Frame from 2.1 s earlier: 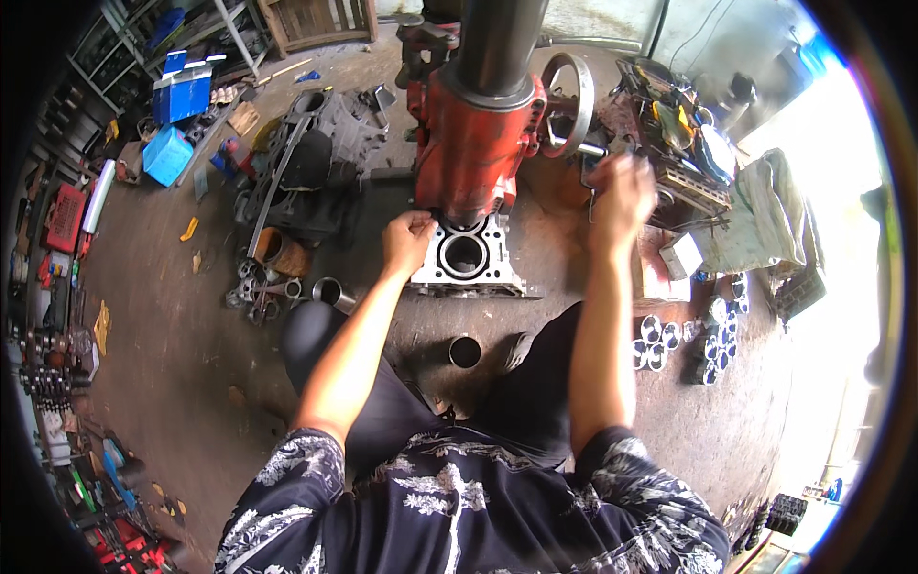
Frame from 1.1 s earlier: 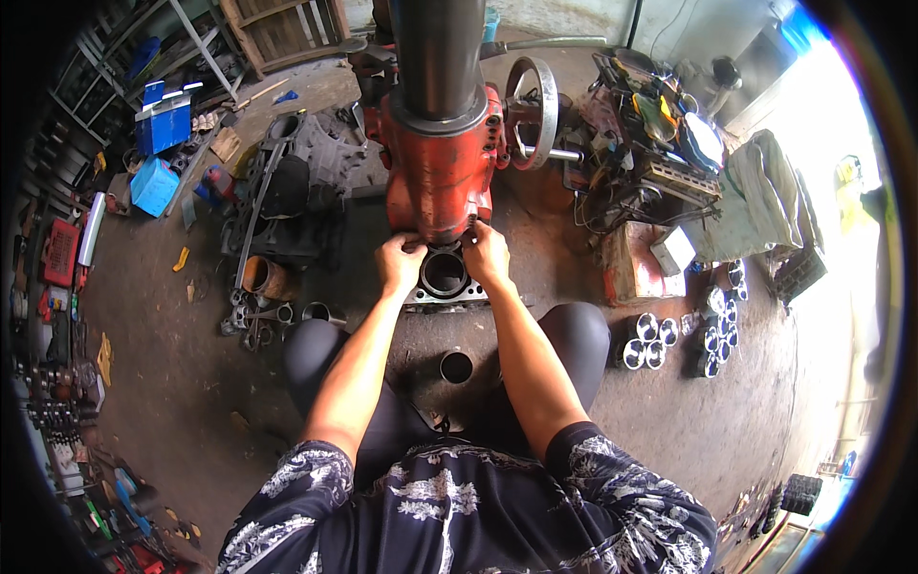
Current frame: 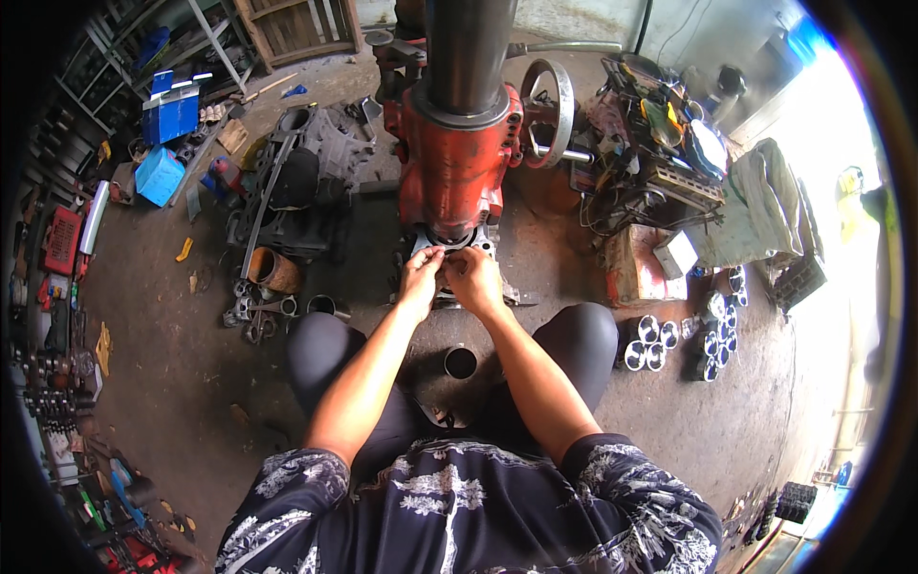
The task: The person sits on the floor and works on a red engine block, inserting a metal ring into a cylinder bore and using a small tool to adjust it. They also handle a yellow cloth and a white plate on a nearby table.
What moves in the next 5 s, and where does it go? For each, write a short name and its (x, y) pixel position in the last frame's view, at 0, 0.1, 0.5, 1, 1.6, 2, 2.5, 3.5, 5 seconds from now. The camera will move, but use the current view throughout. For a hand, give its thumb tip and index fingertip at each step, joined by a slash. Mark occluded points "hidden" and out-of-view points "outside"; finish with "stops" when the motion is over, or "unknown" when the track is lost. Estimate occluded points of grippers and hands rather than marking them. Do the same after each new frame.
small metal hex key: (450, 254) (453, 250) (451, 249) (469, 240) (467, 238) (452, 256) (448, 258) hidden hidden
left hand: (436, 253)/(443, 249) (430, 250)/(436, 247) (424, 253)/(431, 256) (429, 254)/(435, 256) (429, 253)/(436, 254) (442, 256)/(440, 244) (442, 255)/(444, 245) (341, 311)/(325, 301) (346, 297)/(329, 288)
right hand: (448, 268)/(453, 262) (457, 254)/(462, 250) (443, 255)/(448, 257) (460, 243)/(469, 235) (456, 243)/(466, 244) (453, 260)/(455, 259) (454, 263)/(456, 256) (629, 117)/(630, 112) (645, 105)/(645, 103)

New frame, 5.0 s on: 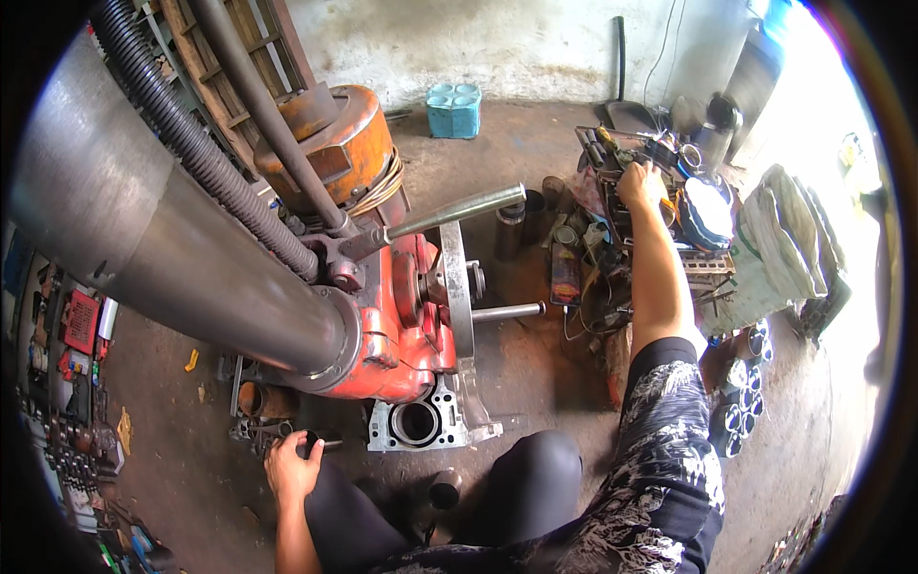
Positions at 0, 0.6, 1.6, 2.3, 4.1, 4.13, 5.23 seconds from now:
yellow and green round cloth: (664, 201) (682, 173) (663, 207) (663, 207) (659, 197) stops
left hand: (318, 445)/(303, 436) (317, 445)/(302, 435) (301, 464)/(279, 452) (304, 494)/(296, 476) unknown
right hand: (629, 177)/(630, 173) (684, 191)/(688, 187) (630, 353)/(623, 364) (625, 376)/(632, 370) (668, 212)/(663, 215) (667, 212)/(662, 215) (657, 211)/(653, 212)

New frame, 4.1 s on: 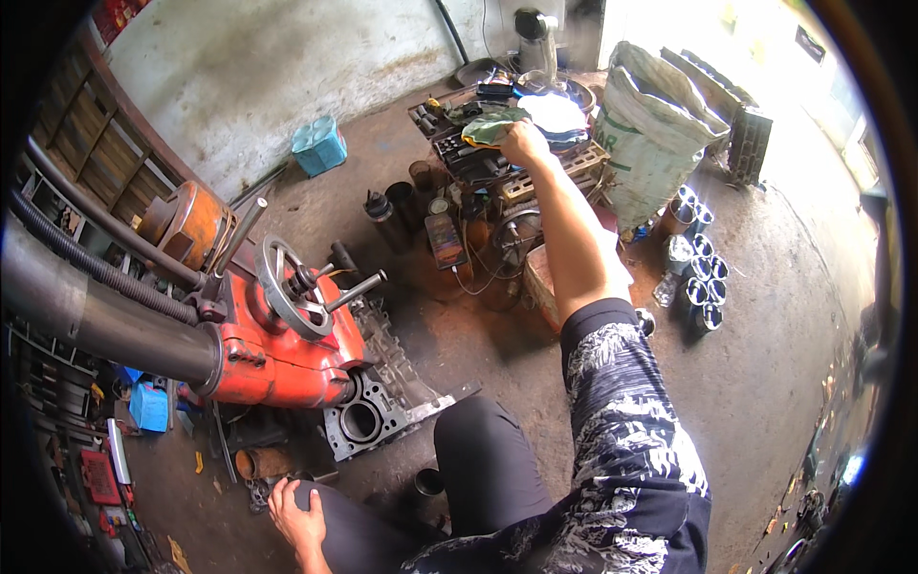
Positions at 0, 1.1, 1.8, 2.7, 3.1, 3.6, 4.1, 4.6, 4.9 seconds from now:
right hand: (506, 138)/(506, 144) (496, 143)/(496, 145) (469, 151)/(469, 142) (503, 149)/(502, 138) (504, 161)/(518, 153) (514, 161)/(538, 160) (517, 159)/(538, 153) (521, 148)/(537, 143) (521, 151)/(536, 144)

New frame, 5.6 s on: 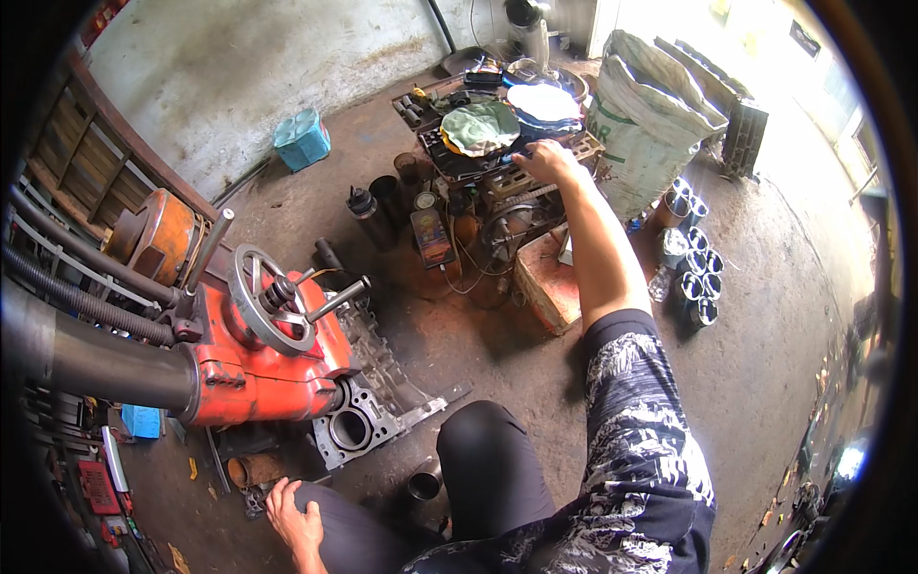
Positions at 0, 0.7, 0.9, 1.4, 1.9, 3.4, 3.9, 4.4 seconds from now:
left hand: (311, 508)/(298, 489) (336, 504)/(330, 485) (344, 501)/(340, 486) outside/(318, 552) (501, 437)/(468, 397) (498, 242)/(484, 246) (527, 159)/(531, 136) (515, 140)/(508, 134)
right hand: (511, 158)/(529, 146) (445, 477)/(457, 433) (439, 469)/(457, 432) (516, 536)/(556, 509) (654, 537)/(659, 528) (551, 229)/(571, 248) (547, 216)/(561, 236) (564, 186)/(571, 184)

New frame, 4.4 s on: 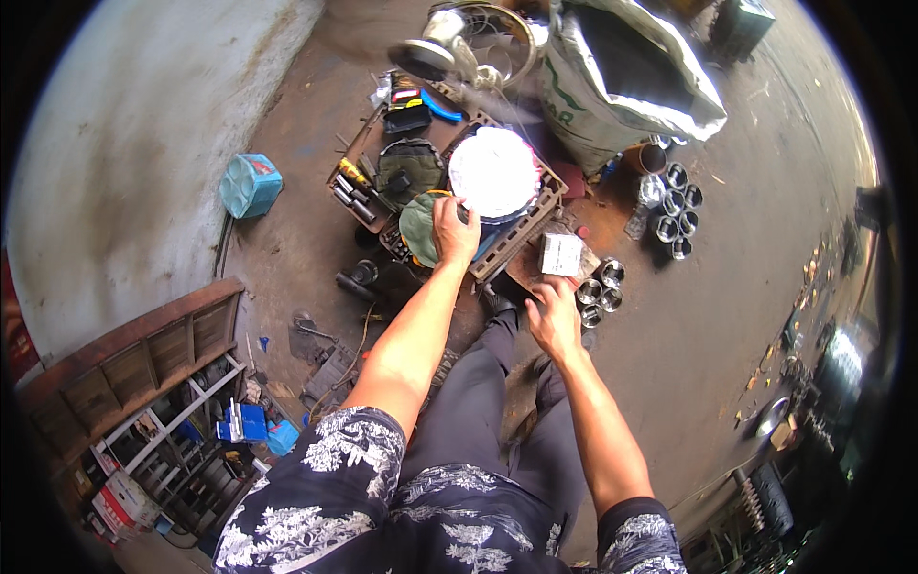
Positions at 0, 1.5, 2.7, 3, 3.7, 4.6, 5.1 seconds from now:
yellow and green round cloth: (423, 227) (434, 228) (496, 251) (510, 255) (490, 242) (495, 277) (514, 277)
white-topped stack of round cloths: (493, 174) (495, 166) (521, 302) (527, 314) (531, 275) (467, 199) (467, 199)
left hand: (474, 211)/(464, 203) (483, 234)/(490, 223) (510, 282)/(514, 273) (517, 263)/(520, 262) (480, 246)/(474, 244) (490, 263)/(487, 254) (483, 256)/(500, 262)
right hand: (528, 305)/(534, 291) (529, 206)/(510, 201) (552, 293)/(546, 283) (555, 299)/(553, 283) (572, 273)/(566, 260) (503, 264)/(517, 263) (519, 263)/(519, 259)

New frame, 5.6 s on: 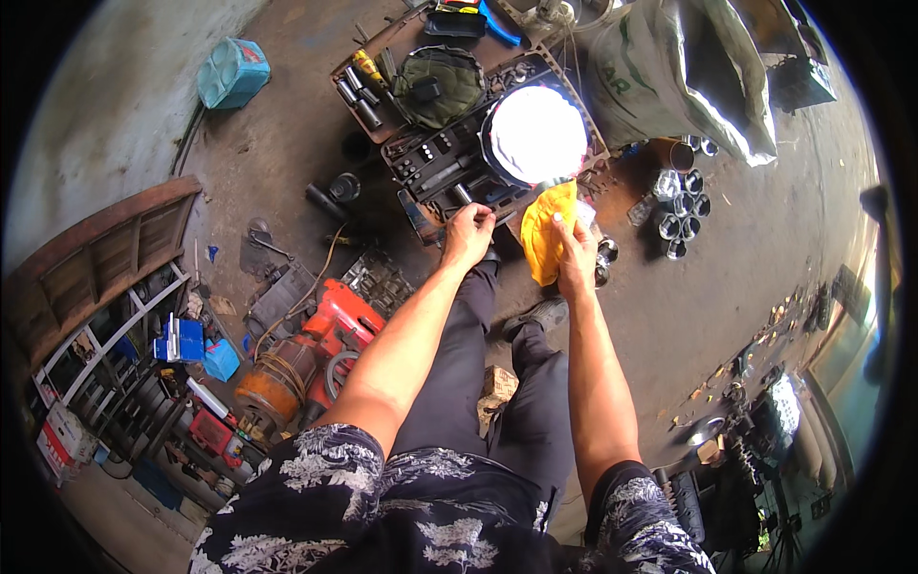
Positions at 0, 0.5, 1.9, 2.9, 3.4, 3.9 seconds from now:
yellow and green round cloth: (546, 230) (545, 231) (541, 147) (549, 144) stops
dark olive fabric pouch: (439, 85) (439, 85) (439, 85) (434, 75) (423, 71) (421, 73)
left hand: (492, 217)/(487, 215) (490, 219)/(482, 197) (484, 171)/(482, 163) (458, 110)/(457, 91) (447, 90)/(434, 91) (437, 93)/(414, 97)
right hand: (556, 217)/(550, 212) (557, 219)/(548, 213) (498, 190)/(518, 140) (498, 191)/(497, 153) (501, 186)/(503, 150) (500, 182)/(503, 150)

